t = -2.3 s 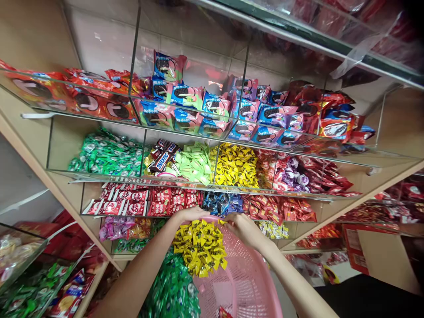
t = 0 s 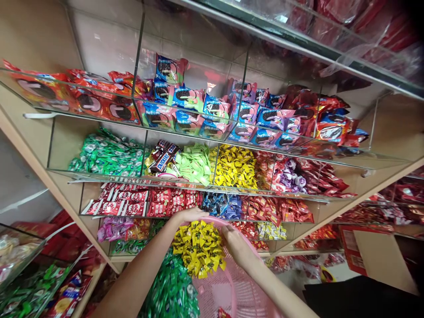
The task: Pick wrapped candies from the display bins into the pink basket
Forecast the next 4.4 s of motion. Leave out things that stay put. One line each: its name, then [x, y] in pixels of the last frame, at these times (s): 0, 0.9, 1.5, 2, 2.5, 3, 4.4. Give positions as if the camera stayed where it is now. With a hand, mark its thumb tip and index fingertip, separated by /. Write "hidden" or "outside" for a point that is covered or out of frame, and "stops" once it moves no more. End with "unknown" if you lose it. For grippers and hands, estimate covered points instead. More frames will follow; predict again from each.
yellow wrapped candy: hidden hidden [228, 181] [236, 183] [226, 225] [223, 232] hidden
right hand: [230, 239]/[220, 238] [232, 182]/[231, 185] [226, 182]/[230, 184] [238, 185]/[236, 188] [231, 226]/[232, 230] [228, 228]/[228, 232] [242, 179]/[239, 174]

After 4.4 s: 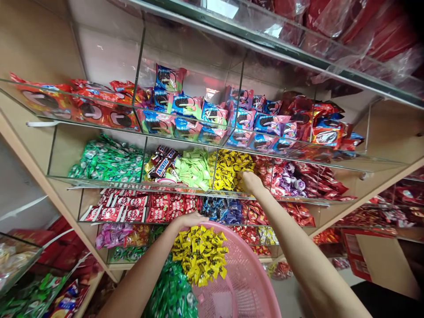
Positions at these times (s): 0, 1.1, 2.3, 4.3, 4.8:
yellow wrapped candy: [240, 178] [206, 249] [204, 245] hidden hidden
right hand: [242, 183]/[239, 178] [213, 257]/[209, 257] [212, 250]/[206, 247] outside/[221, 317] outside

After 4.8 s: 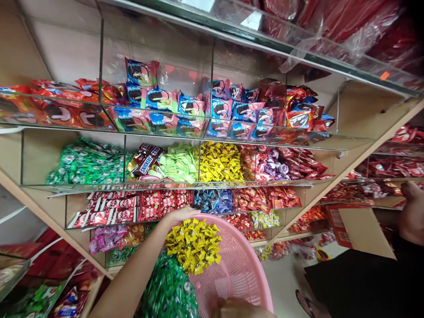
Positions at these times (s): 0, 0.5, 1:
pink plastic basket: [209, 276] [211, 281] [227, 283]
left hand: [201, 212]/[197, 220] [203, 215]/[196, 223] [215, 213]/[209, 221]

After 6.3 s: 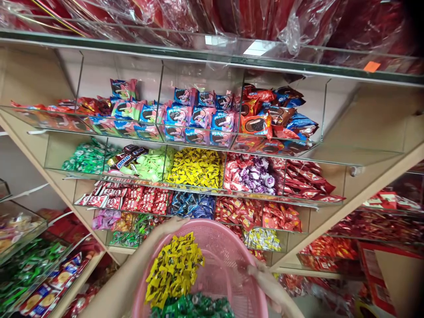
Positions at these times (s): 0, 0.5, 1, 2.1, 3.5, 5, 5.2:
pink plastic basket: [202, 281] [193, 277] [188, 274] [165, 269] stops
blue wrapped candies: hidden hidden hidden [193, 213] [173, 247] [167, 245] [167, 245]
blue wrapped candies: hidden hidden hidden hidden hidden [178, 207] [170, 227]
left hand: [190, 219]/[188, 229] [185, 217]/[184, 229] [174, 220]/[174, 232] [160, 216]/[155, 227] [158, 216]/[150, 225] [159, 215]/[155, 226] [158, 216]/[153, 226]
right hand: [247, 271]/[236, 257] [234, 255]/[229, 248] [228, 252]/[226, 250] [194, 215]/[197, 210] [178, 238]/[179, 246] [171, 209]/[178, 204] [166, 228]/[172, 221]

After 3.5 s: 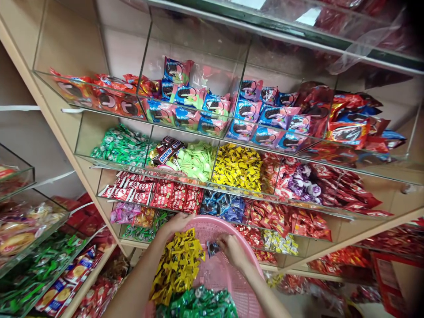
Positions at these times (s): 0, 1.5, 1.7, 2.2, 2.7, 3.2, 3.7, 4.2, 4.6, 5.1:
blue wrapped candies: hidden [219, 207] [213, 228] [209, 233] [209, 236] [204, 234] [205, 239] stops
blue wrapped candies: hidden hidden hidden hidden hidden hidden [229, 202] [231, 200] [232, 211] [226, 220]
right hand: [218, 240]/[218, 249] [212, 209]/[216, 203] [209, 229]/[211, 221] [205, 232]/[208, 237] [208, 234]/[204, 236] [204, 237]/[204, 225] [227, 202]/[226, 195] [230, 198]/[229, 197] [237, 211]/[238, 208] [235, 217]/[232, 212]

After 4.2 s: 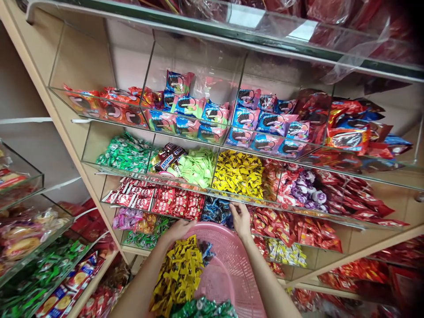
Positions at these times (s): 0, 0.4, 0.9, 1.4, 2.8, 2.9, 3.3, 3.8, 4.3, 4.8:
blue wrapped candies: [233, 207] [233, 218] [227, 228] [222, 237] [208, 247] stops
right hand: [232, 205]/[230, 204] [238, 219]/[239, 215] [236, 225]/[233, 220] [231, 229]/[229, 226] [212, 240]/[209, 233] [218, 230]/[214, 225] [222, 217]/[225, 210] [221, 215]/[224, 209] [221, 210]/[222, 208] [222, 207]/[221, 208]

